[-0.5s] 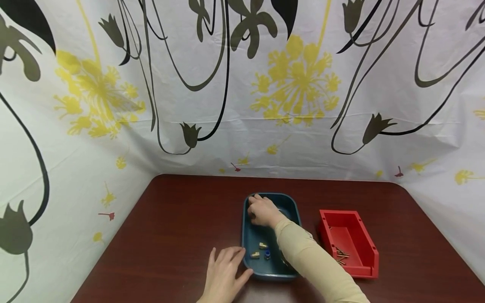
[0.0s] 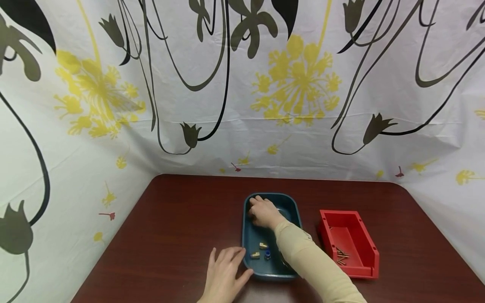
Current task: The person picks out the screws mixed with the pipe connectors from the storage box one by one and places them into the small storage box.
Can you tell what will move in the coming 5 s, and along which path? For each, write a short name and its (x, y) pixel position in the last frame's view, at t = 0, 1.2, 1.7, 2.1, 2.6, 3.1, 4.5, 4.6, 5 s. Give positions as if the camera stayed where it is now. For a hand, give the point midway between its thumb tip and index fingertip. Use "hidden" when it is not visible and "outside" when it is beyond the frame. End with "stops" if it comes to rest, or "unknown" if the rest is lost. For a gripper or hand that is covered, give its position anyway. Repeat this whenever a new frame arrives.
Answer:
silver screw: hidden hidden hidden hidden hidden hidden (269, 210) (270, 210) (285, 208)
right hand: (256, 220) (263, 215) (262, 214) (261, 216) (262, 224) (263, 225) (280, 207) (282, 207) (294, 208)

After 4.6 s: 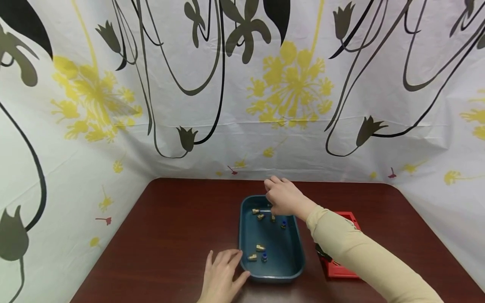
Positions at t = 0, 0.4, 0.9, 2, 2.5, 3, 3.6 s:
silver screw: (266, 211) (280, 209) (299, 208) (332, 219) (338, 230) hidden hidden
right hand: (278, 209) (289, 209) (310, 208) (344, 221) (347, 235) (345, 245) unknown

